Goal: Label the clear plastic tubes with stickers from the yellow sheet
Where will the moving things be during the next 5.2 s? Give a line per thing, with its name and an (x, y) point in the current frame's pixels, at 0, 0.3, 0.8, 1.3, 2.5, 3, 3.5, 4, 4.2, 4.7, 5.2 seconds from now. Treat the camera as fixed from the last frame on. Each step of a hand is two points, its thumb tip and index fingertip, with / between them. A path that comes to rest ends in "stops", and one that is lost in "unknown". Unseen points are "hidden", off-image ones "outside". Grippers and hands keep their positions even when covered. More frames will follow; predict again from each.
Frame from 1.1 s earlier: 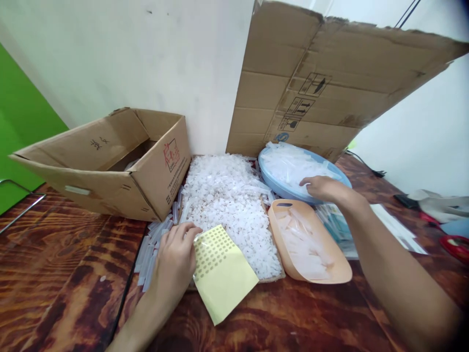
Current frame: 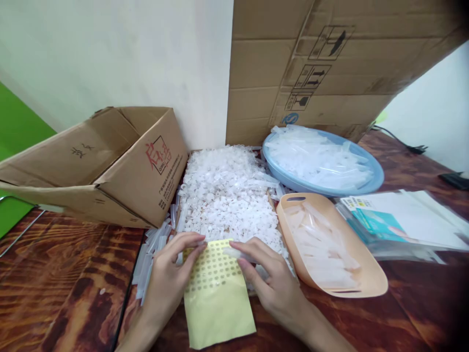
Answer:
clear plastic tube: (240, 254) (235, 257) (234, 264) (234, 271) (248, 253) (242, 261) (241, 259) (238, 265) (242, 267) (250, 256) (256, 248)
left hand: (201, 245)/(205, 242) (206, 251)/(220, 243) (213, 259)/(218, 253) (219, 264)/(221, 260) (211, 241)/(210, 233) (221, 257)/(222, 254) (222, 266)/(226, 262) (224, 270)/(229, 265) (224, 269)/(227, 264) (225, 275)/(228, 254) (224, 292)/(231, 265)
right hand: (241, 259)/(228, 247) (235, 264)/(223, 251) (237, 269)/(225, 262) (240, 276)/(227, 270) (246, 257)/(235, 248) (244, 264)/(240, 259) (241, 270)/(244, 252) (248, 259)/(243, 253) (244, 271)/(241, 261) (245, 255)/(244, 256) (255, 246)/(250, 243)

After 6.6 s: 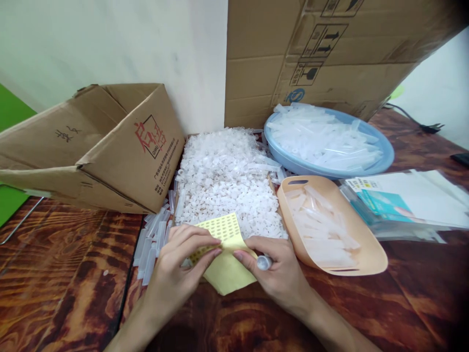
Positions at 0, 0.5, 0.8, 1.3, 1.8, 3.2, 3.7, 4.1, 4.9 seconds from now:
yellow sticker sheet: (224, 254) (224, 256) (225, 256) (229, 245) stops
clear plastic tube: (263, 262) (263, 266) (262, 264) (269, 253) (244, 274) hidden hidden hidden hidden
left hand: (216, 249)/(222, 245) (215, 248)/(219, 253) (210, 247)/(218, 254) (214, 251)/(216, 260) (230, 275)/(234, 282) (200, 242)/(206, 236) (204, 242)/(212, 239) (186, 227)/(191, 231) (187, 224)/(192, 225)
right hand: (234, 251)/(237, 264) (235, 254)/(253, 274) (235, 254)/(254, 272) (248, 236)/(259, 252) (234, 259)/(238, 275) (261, 266)/(270, 282) (384, 214)/(371, 243) (344, 158)/(338, 162) (317, 202)/(325, 167)

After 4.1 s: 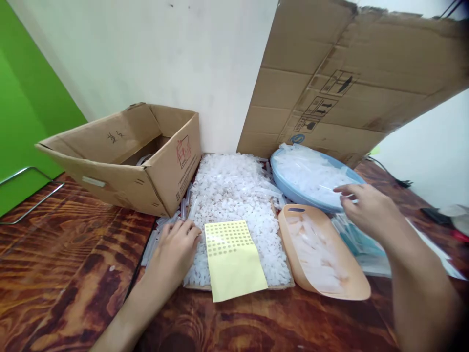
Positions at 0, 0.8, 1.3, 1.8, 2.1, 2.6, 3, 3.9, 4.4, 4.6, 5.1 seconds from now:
clear plastic tube: hidden (328, 220) (249, 277) (251, 283) (246, 278) (242, 276) hidden hidden hidden hidden hidden
left hand: (197, 234)/(200, 239) (201, 230)/(205, 232) (238, 274)/(232, 273) (242, 278)/(222, 284) (246, 273)/(218, 284) (243, 271)/(220, 282) (219, 239)/(223, 244) stops
right hand: (335, 196)/(330, 198) (315, 225)/(322, 199) (247, 282)/(239, 266) (253, 288)/(247, 283) (254, 281)/(245, 284) (252, 277)/(244, 287) (272, 229)/(257, 223) (236, 220)/(234, 215) (237, 221)/(235, 220) (239, 218)/(235, 215) (251, 209)/(247, 208)

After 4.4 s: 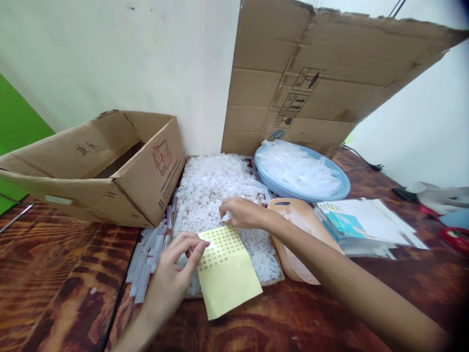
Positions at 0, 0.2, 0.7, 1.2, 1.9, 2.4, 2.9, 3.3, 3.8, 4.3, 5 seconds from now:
clear plastic tube: hidden hidden hidden (273, 211) (258, 273) (231, 275) (239, 269) (235, 265) (235, 276) (239, 268) (235, 273)
clear plastic tube cover: hidden hidden hidden hidden hidden (212, 274) (212, 258) (213, 263) (216, 276) (217, 269) (219, 274)
left hand: (203, 244)/(208, 252) (204, 244)/(208, 252) (205, 244)/(210, 251) (207, 248)/(213, 255) (227, 286)/(241, 259) (223, 284)/(216, 269) (220, 260)/(213, 253) (222, 265)/(214, 263) (230, 279)/(226, 276) (225, 274)/(218, 272) (229, 281)/(224, 275)
right hand: (226, 221)/(224, 221) (228, 218)/(223, 215) (237, 208)/(233, 208) (256, 205)/(255, 204) (229, 271)/(232, 273) (230, 284)/(218, 257) (238, 274)/(233, 263) (239, 271)/(233, 261) (237, 272)/(229, 264) (241, 271)/(239, 256) (240, 258)/(238, 272)

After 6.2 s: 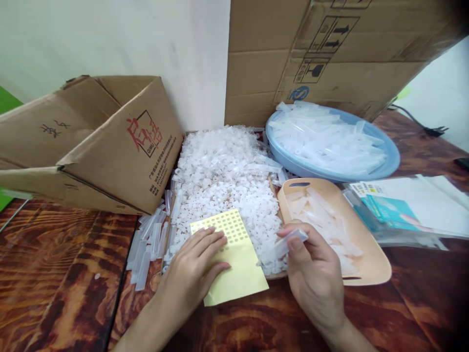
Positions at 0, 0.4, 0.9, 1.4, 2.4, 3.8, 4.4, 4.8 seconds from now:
yellow sticker sheet: (229, 256) (230, 253) (239, 275) (231, 259) (233, 264) (230, 271) (227, 266) (227, 266)
clear plastic tube: (289, 242) (269, 238) (272, 269) (272, 269) (269, 281) (269, 271) (246, 292) (246, 291)
left hand: (226, 260)/(229, 240) (215, 250)/(223, 242) (217, 259)/(226, 260) (214, 257)/(224, 252) (209, 260)/(220, 264) (214, 266)/(217, 277) (235, 285)/(239, 293) (237, 285)/(239, 295)
right hand: (290, 234)/(280, 236) (254, 236)/(256, 242) (239, 262)/(249, 284) (240, 261)/(239, 276) (239, 271)/(233, 281) (250, 255)/(264, 278) (231, 281)/(235, 295) (232, 281)/(233, 296)

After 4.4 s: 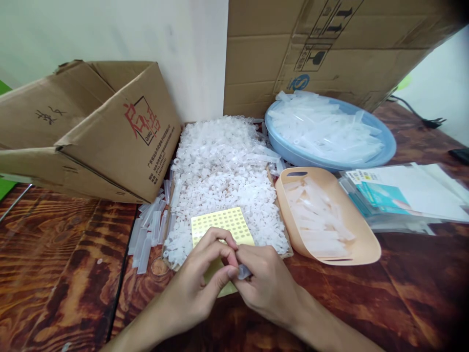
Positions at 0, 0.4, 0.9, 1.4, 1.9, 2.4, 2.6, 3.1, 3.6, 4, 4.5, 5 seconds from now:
clear plastic tube: (243, 271) (243, 271) (247, 275) (250, 271) (253, 266) hidden hidden hidden hidden hidden hidden hidden
clear plastic tube: hidden hidden hidden hidden hidden hidden hidden hidden hidden (303, 191) (230, 231) (227, 234)
left hand: (233, 264)/(236, 271) (235, 265)/(237, 273) (232, 268)/(235, 247) (223, 261)/(231, 247) (231, 278)/(254, 267) (240, 286)/(263, 271) (234, 279)/(261, 272) (207, 239)/(220, 223) (183, 219)/(194, 218) (184, 218)/(197, 217) (196, 225)/(203, 219) (205, 235)/(222, 223)
right hand: (229, 263)/(232, 275) (230, 263)/(231, 276) (231, 272)/(246, 284) (255, 276)/(269, 291) (240, 279)/(255, 287) (251, 248)/(262, 285) (255, 246)/(259, 284) (325, 200)/(312, 202) (321, 142)/(303, 142) (292, 194)/(294, 187) (233, 238)/(223, 222) (232, 241)/(223, 231)

